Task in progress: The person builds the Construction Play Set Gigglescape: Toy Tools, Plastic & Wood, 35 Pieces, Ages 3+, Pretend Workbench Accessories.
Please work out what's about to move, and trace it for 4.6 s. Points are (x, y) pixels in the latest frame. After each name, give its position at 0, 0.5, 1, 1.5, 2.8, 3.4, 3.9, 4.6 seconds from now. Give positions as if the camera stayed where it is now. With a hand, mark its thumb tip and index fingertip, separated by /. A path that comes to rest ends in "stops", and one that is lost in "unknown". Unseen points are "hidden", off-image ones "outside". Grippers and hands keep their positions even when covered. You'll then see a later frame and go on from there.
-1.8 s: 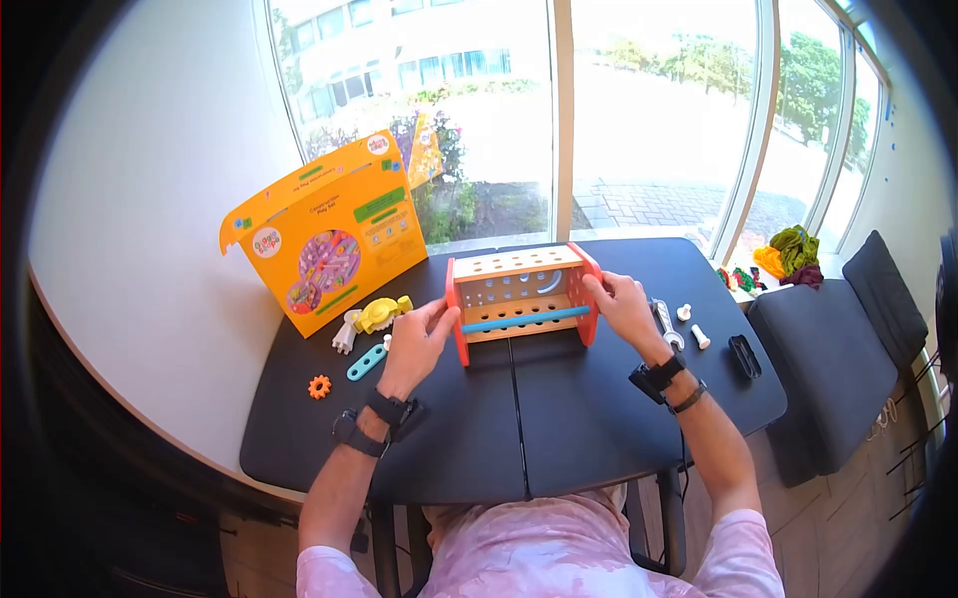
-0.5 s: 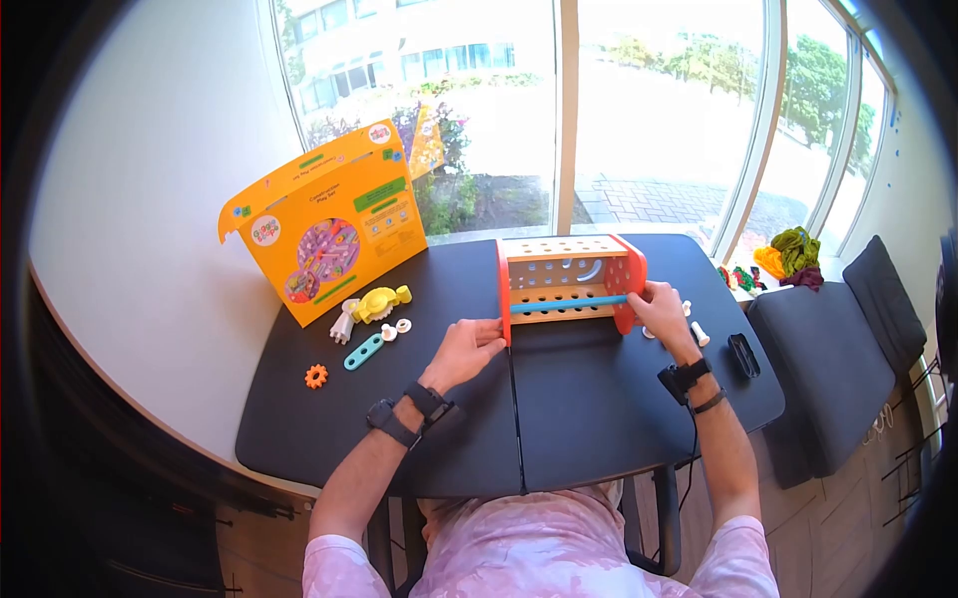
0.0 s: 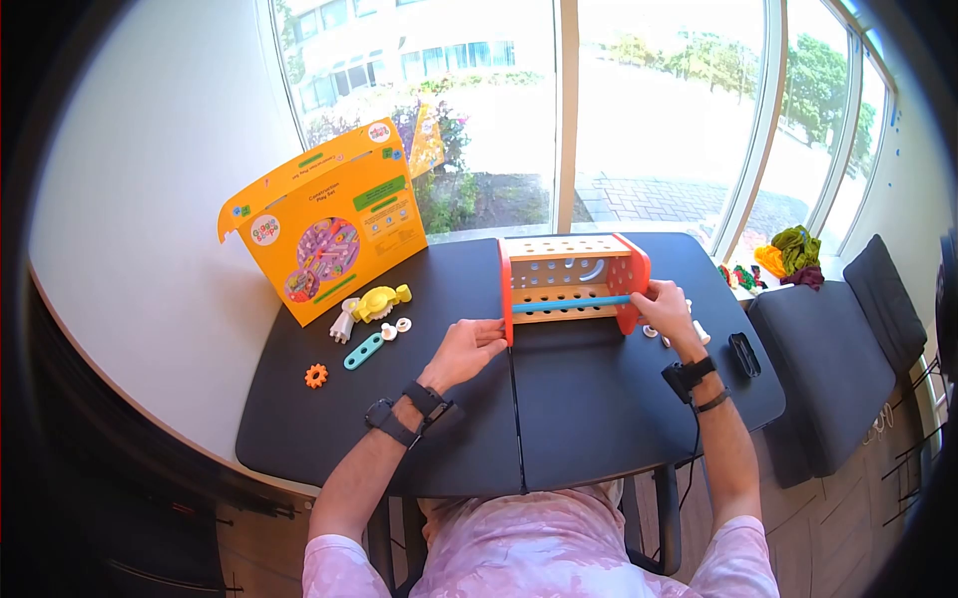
toy wrench: (671, 321) (671, 321) (671, 321) (667, 339) (551, 376) (523, 364) (522, 366) (506, 381)
white toy nut: (404, 324) (404, 324) (404, 324) (404, 324) (424, 321) (482, 357) (491, 358) (492, 350)
left hand: (502, 344)/(503, 324) (478, 341)/(478, 321) (394, 325)/(395, 309) (332, 314)/(335, 303) (428, 325)/(423, 312) (483, 370)/(490, 341) (481, 370)/(495, 341) (491, 350)/(487, 342)
right hand: (634, 293)/(634, 297) (668, 279)/(664, 271) (683, 324)/(664, 319) (689, 342)/(671, 337) (564, 395)/(556, 373) (545, 383)/(533, 357) (547, 385)/(531, 360) (529, 405)/(504, 387)

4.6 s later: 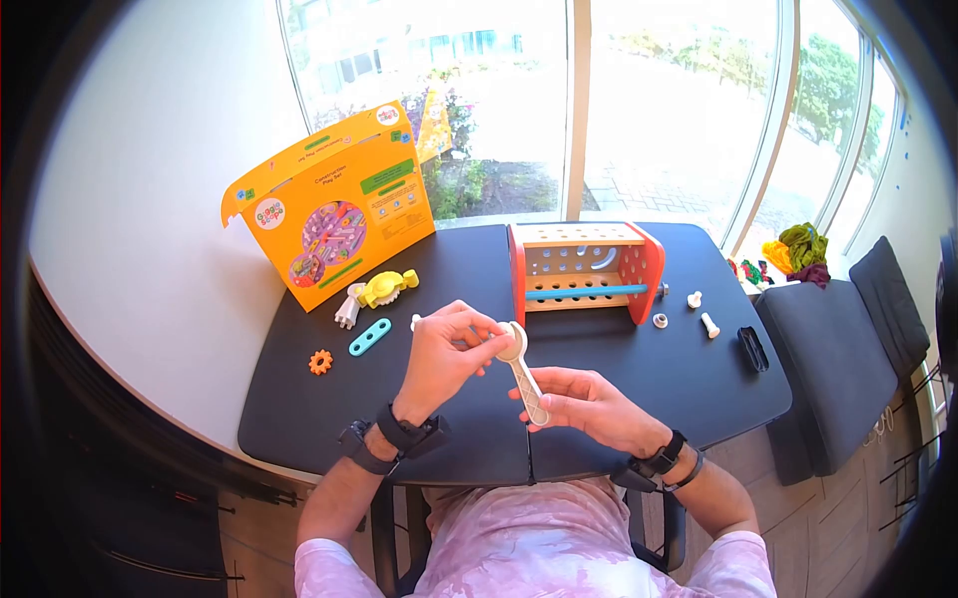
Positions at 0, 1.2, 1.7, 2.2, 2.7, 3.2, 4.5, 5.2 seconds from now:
toy wrench: (522, 372) (537, 280) stops
short white toy bolt: (415, 321) (415, 321) (411, 307) (484, 281) (509, 276) (518, 270) stops
left hand: (505, 339)/(501, 331) (410, 332)/(401, 313) (424, 314)/(416, 311) (482, 295)/(483, 281) (503, 288)/(505, 273) (506, 283)/(514, 266) (500, 262)/(496, 246) (506, 275)/(498, 264)
right hand: (544, 397)/(517, 378) (536, 267)/(538, 280) (535, 265)/(541, 277) (534, 266)/(540, 281) stops

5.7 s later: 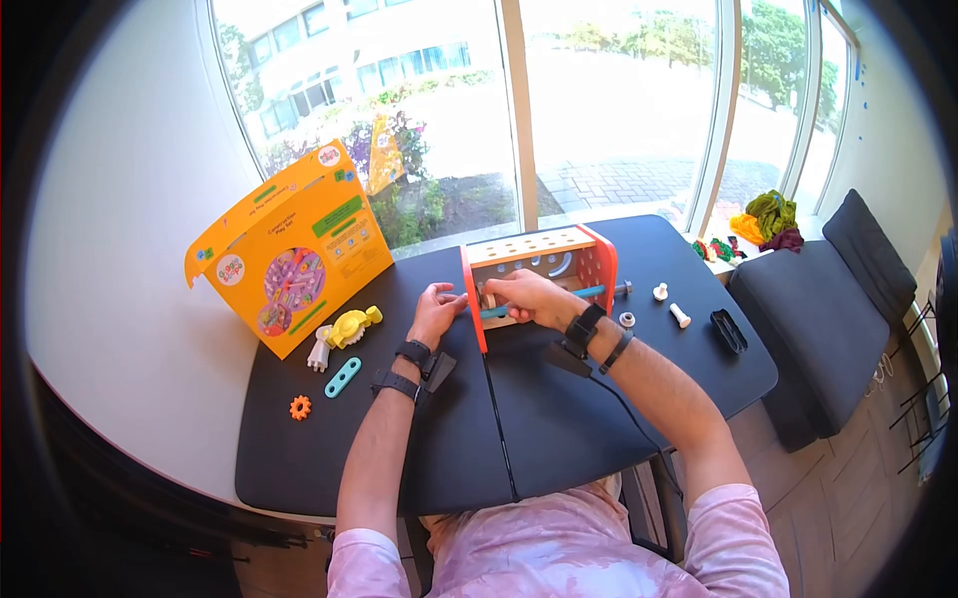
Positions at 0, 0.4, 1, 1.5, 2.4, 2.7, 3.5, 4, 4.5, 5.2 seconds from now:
wooden toy toolbox with red ends: (537, 278) (537, 278) (537, 281) (482, 303) stops
toy wrench: (489, 299) (498, 298) (620, 238) (567, 249) (558, 249) (555, 255) (471, 388) (481, 402) stops
white toy nut: (627, 318) (627, 318) (627, 318) hidden hidden hidden hidden (609, 336) (573, 351) (626, 323)
left hand: (465, 294)/(453, 285) (457, 293)/(446, 288) (457, 293)/(469, 278) (396, 316)/(409, 304) (386, 318)/(401, 307) (385, 314)/(384, 299) (471, 412)/(478, 392) (475, 428)/(482, 412) stops
right hand: (484, 289)/(494, 304) (508, 297)/(498, 303) (619, 242)/(610, 244) (572, 263)/(559, 267) (563, 265)/(552, 268) (557, 282)/(555, 272) (610, 318)/(615, 317) (613, 336)/(609, 331) (579, 358)/(585, 349) (635, 319)/(632, 321)

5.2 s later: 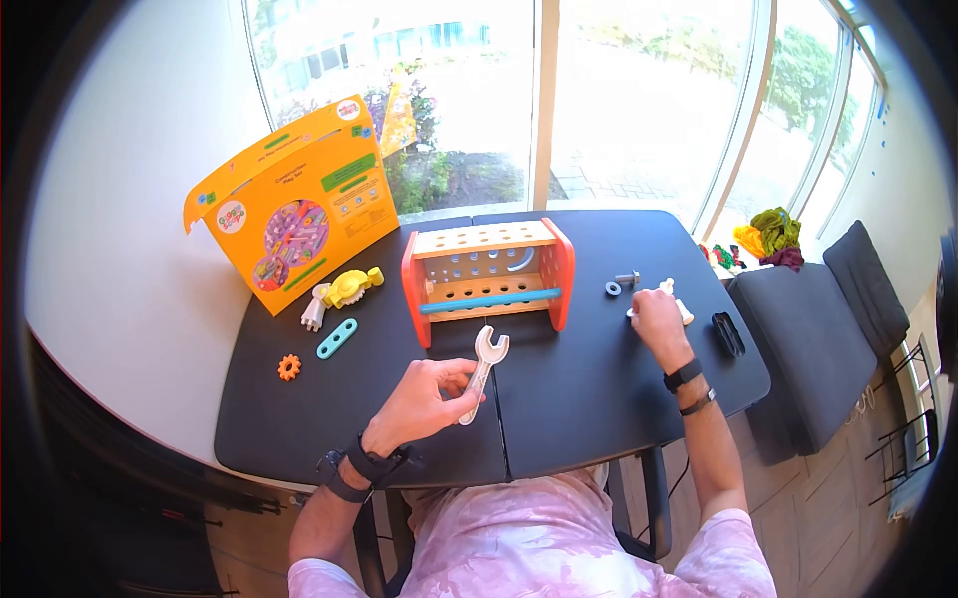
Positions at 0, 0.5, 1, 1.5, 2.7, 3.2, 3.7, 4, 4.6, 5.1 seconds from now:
toy wrench: (481, 372) (480, 371) (480, 370) (485, 360) (514, 326) (514, 288) (514, 279) stops
gray toy nut: (612, 287) (612, 287) (608, 293) (554, 339) (515, 293) (513, 261) (512, 255) (509, 254) hidden hidden
gray toy bolt: (627, 278) (627, 278) (627, 278) (627, 278) hidden (623, 276) (581, 186) (509, 203) (502, 219) (502, 229)
left hand: (477, 395)/(484, 378) (478, 393)/(483, 377) (477, 393)/(482, 375) (477, 388)/(483, 349) (514, 337)/(528, 328) (513, 294)/(525, 292) (511, 281)/(525, 279) (512, 273)/(523, 276) (514, 263)/(519, 265) (512, 267)/(519, 267)
right hand: (640, 309)/(637, 311) (648, 296)/(648, 298) (612, 305)/(604, 296) (563, 341)/(560, 343) (595, 250)/(606, 281) (637, 280)/(634, 270) (591, 183)/(589, 175) (513, 193)/(505, 184) (504, 208)/(496, 202) (502, 223)/(494, 216)

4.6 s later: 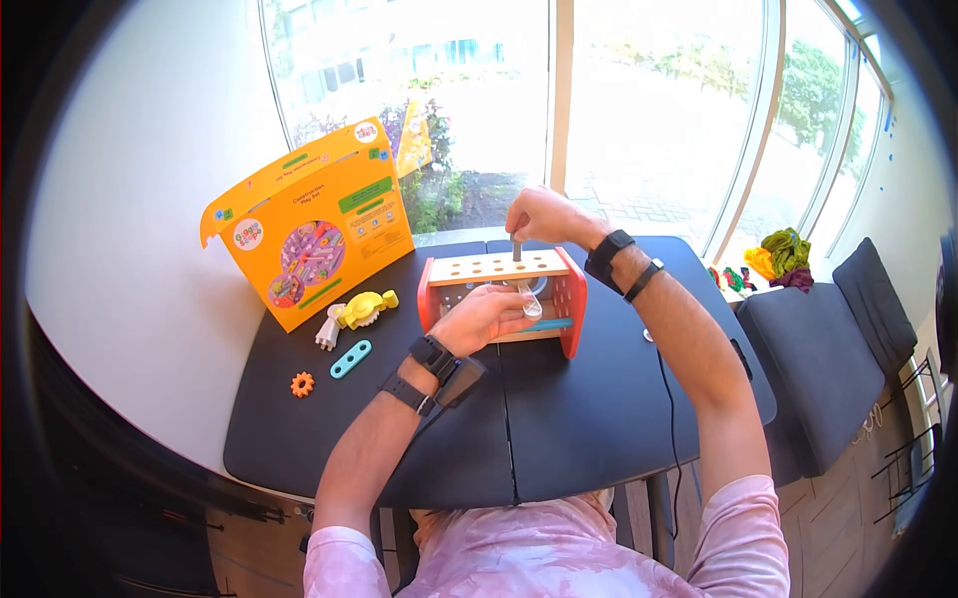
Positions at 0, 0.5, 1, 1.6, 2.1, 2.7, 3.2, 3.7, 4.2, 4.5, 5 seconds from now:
right hand: (519, 237)/(511, 231) (517, 252)/(509, 244) (517, 258)/(512, 249) (505, 247)/(519, 246) (502, 243)/(526, 242) (501, 243)/(521, 242) (501, 242)/(525, 241) (503, 242)/(532, 248) (502, 247)/(529, 247) stops

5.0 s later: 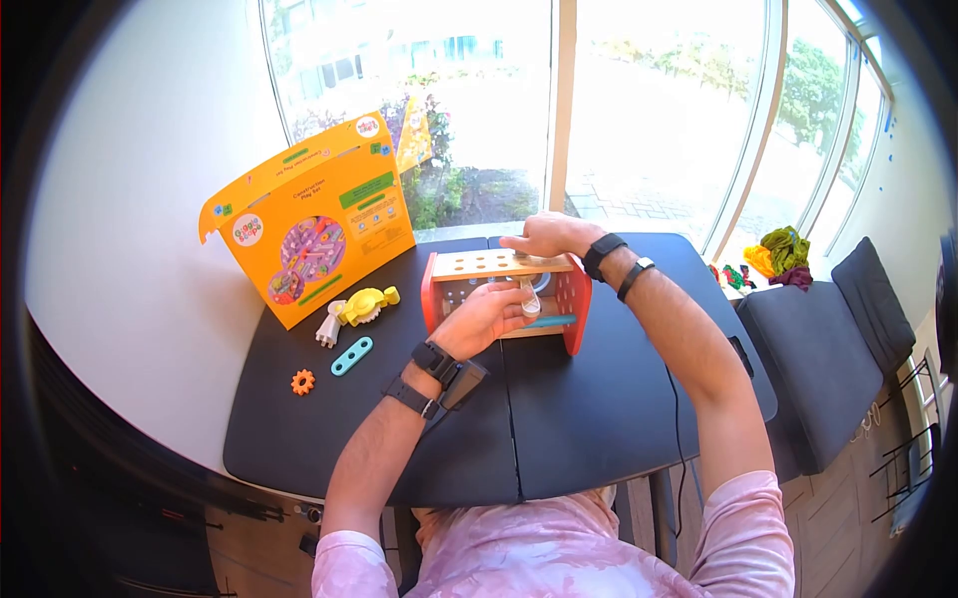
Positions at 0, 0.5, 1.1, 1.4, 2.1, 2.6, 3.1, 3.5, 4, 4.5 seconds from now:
toy wrench: (530, 300) (529, 300) (530, 301) (529, 300) (530, 302) (530, 304) (526, 348) (610, 273) (650, 288) hidden
right hand: (507, 247)/(530, 248) (507, 246)/(531, 250) (505, 243)/(532, 252) (504, 246)/(533, 249) (515, 249)/(527, 253) (516, 235)/(544, 239) (556, 404)/(529, 383) (617, 324)/(608, 302) (659, 303)/(667, 302) (601, 250)/(599, 284)

